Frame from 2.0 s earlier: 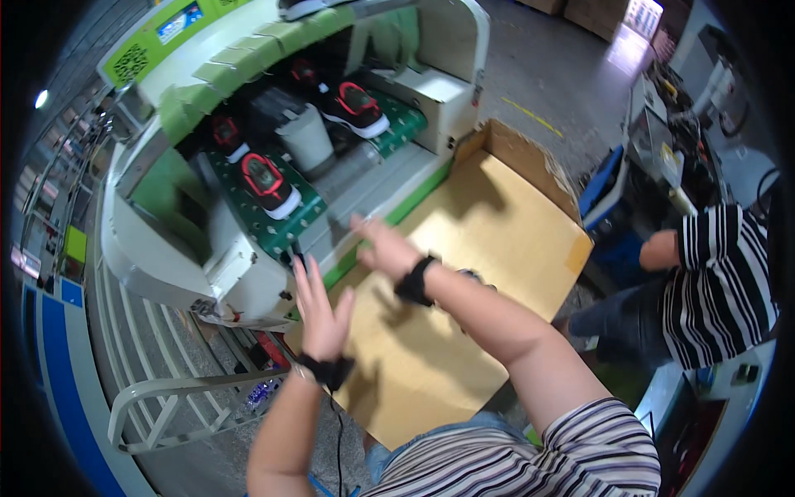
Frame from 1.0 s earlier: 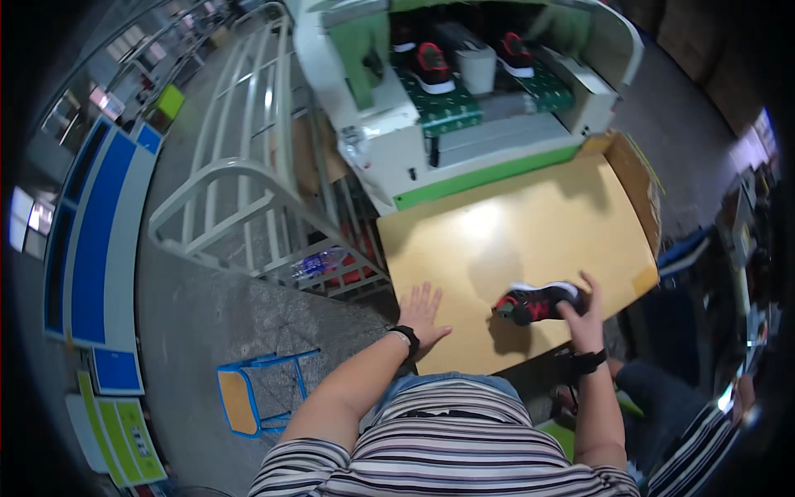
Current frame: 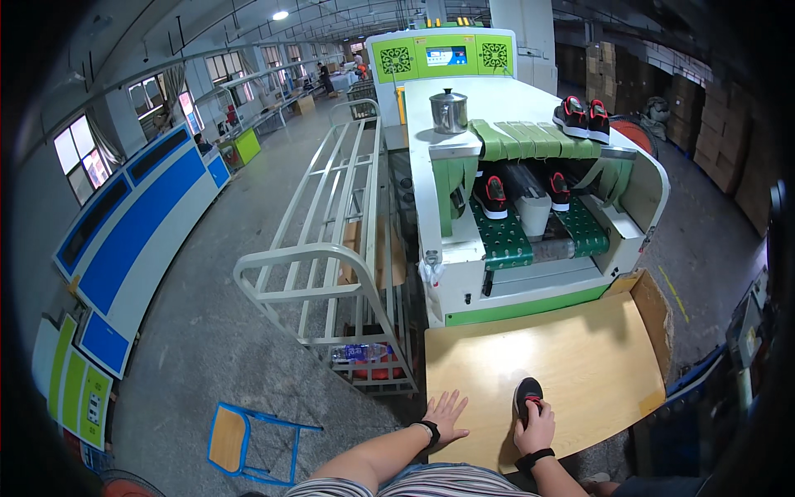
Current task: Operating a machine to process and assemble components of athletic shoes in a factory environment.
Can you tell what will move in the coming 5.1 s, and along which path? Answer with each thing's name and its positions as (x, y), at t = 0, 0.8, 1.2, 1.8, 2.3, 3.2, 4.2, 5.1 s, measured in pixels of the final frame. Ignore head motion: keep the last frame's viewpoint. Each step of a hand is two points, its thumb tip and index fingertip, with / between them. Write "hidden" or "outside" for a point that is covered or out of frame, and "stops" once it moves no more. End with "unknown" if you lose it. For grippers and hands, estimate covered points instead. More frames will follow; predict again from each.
black and red sneaker: hidden hidden hidden (613, 356) (613, 356) (588, 384) (550, 415) (547, 422)
right hand: (520, 424)/(529, 405) (521, 422)/(531, 404) (522, 422)/(535, 407) (521, 422)/(533, 408) (520, 420)/(531, 408) (604, 367)/(627, 356) (527, 438)/(550, 415) (554, 410)/(568, 401)

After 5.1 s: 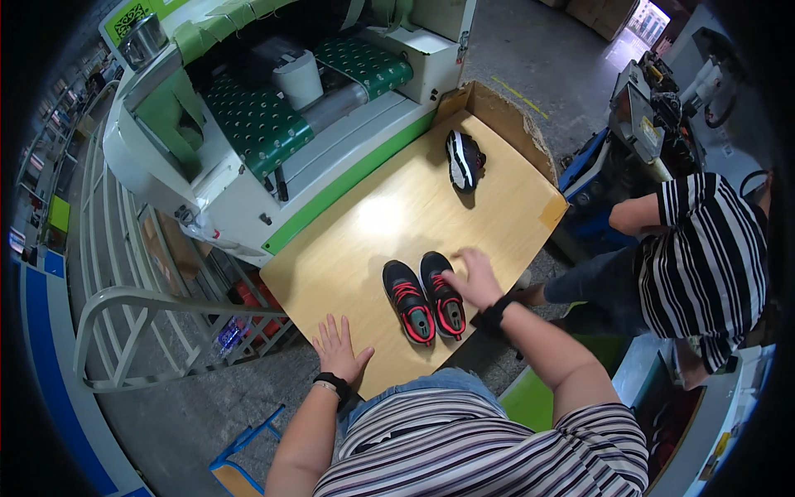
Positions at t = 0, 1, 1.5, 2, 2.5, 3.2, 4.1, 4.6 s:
black and red sneaker: (442, 294) (442, 294) (443, 289) (383, 55) (308, 40) stops
black and red sneaker: (463, 160) (381, 301) (264, 111) (219, 101) stops
black and red sneaker: hidden hidden hidden hidden hidden (543, 195) (543, 195) (421, 192)
left hand: (373, 352)/(341, 319) (366, 293)/(379, 275) (300, 131)/(253, 109) (322, 182)/(265, 159) unknown
right hand: (446, 274)/(456, 255) (444, 303)/(414, 269) (442, 320)/(458, 279) (403, 90)/(425, 54) (380, 168)/(377, 125) (438, 347)/(445, 303) (479, 237)/(488, 240) (425, 195)/(449, 185)

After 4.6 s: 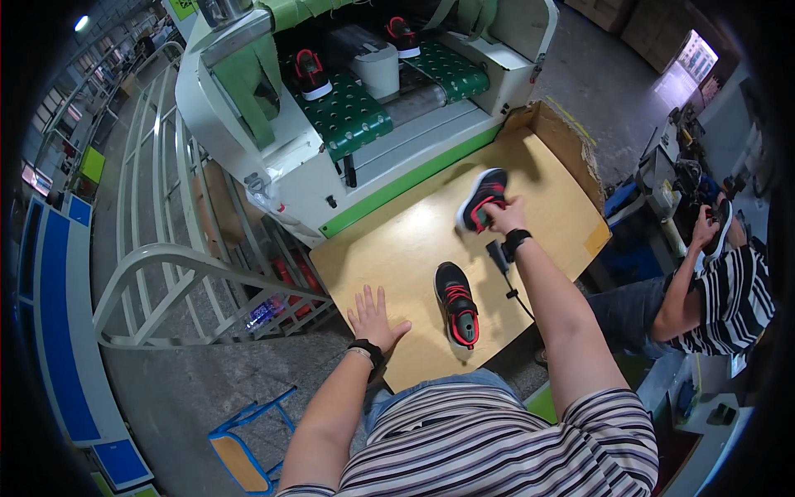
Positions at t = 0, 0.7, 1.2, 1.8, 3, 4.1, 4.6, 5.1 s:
black and red sneaker: (457, 304) (414, 217) (385, 109) (306, 59) stops
black and red sneaker: (482, 201) (464, 298) (465, 55) (394, 26) stops
black and red sneaker: hidden hidden hidden (530, 201) (530, 201) (413, 296) stops
left hand: (410, 323)/(377, 287) (431, 246)/(400, 207) (397, 137)/(348, 99) (412, 336)/(381, 298) (412, 335)/(385, 298) (415, 329)/(390, 291) unknown
right hand: (483, 205)/(506, 199) (471, 322)/(484, 292) (471, 75)/(488, 53) (461, 366)/(449, 331) (449, 319)/(446, 295) (420, 324)/(433, 290) stops

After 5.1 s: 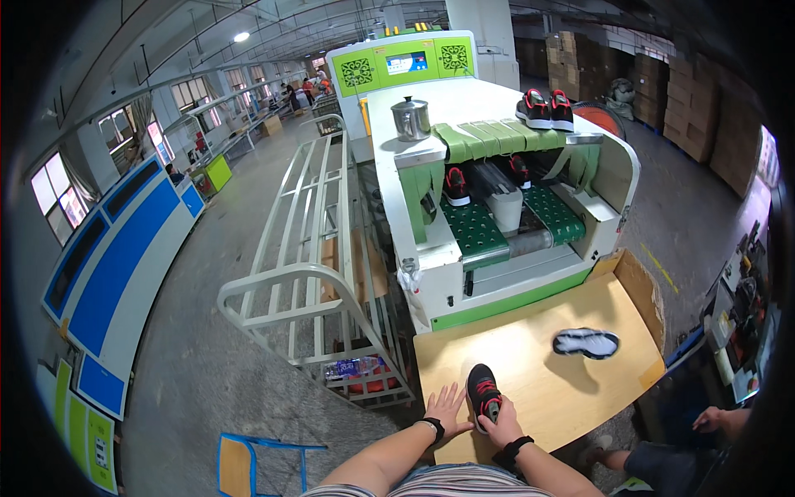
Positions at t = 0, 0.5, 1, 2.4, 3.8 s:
black and red sneaker: (484, 396) (480, 395) (479, 398) (502, 349) (466, 195)
black and red sneaker: (585, 343) (585, 343) (545, 328) (545, 336) (534, 187)
left hand: (473, 425)/(464, 389) (467, 429)/(458, 389) (468, 427)/(457, 388) (511, 370)/(491, 337) unknown
right hand: (480, 419)/(499, 396) (479, 417)/(500, 394) (505, 358)/(536, 337) (536, 366)/(555, 346) (483, 448)/(487, 415)

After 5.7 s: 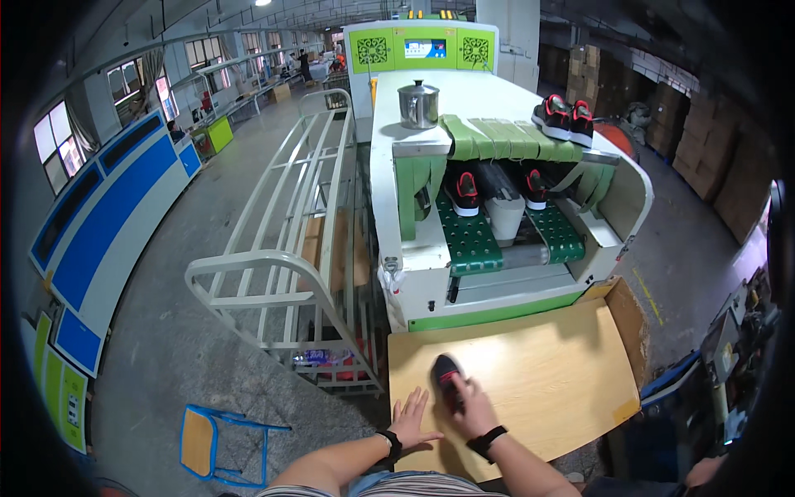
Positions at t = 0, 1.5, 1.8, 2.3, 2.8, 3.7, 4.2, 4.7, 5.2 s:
black and red sneaker: (450, 384) (425, 399) stops
black and red sneaker: hidden (581, 362) (581, 362) (580, 361) (506, 358) (457, 397) stops
right hand: (458, 410)/(459, 376) (442, 477)/(444, 445) (440, 477)/(440, 445) (577, 363)/(598, 361) (488, 373)/(493, 373) (446, 463)/(463, 428) (447, 463)/(464, 427) unknown

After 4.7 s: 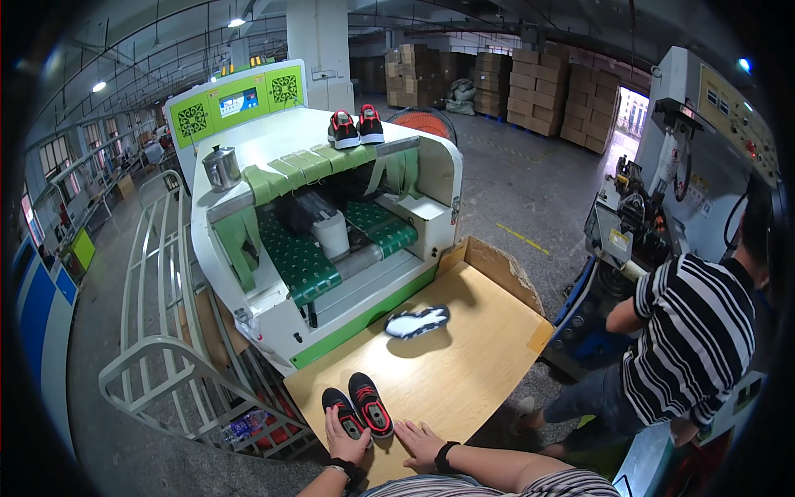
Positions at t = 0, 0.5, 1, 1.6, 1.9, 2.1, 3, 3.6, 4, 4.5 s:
black and red sneaker: (370, 405) (370, 405) (370, 405) (370, 405) (370, 405) (370, 405) (370, 405) (368, 376) (294, 266) (292, 260)
black and red sneaker: (416, 323) (416, 323) (416, 323) (416, 323) (416, 323) (416, 323) (416, 394) (412, 339) (374, 212) (377, 217)

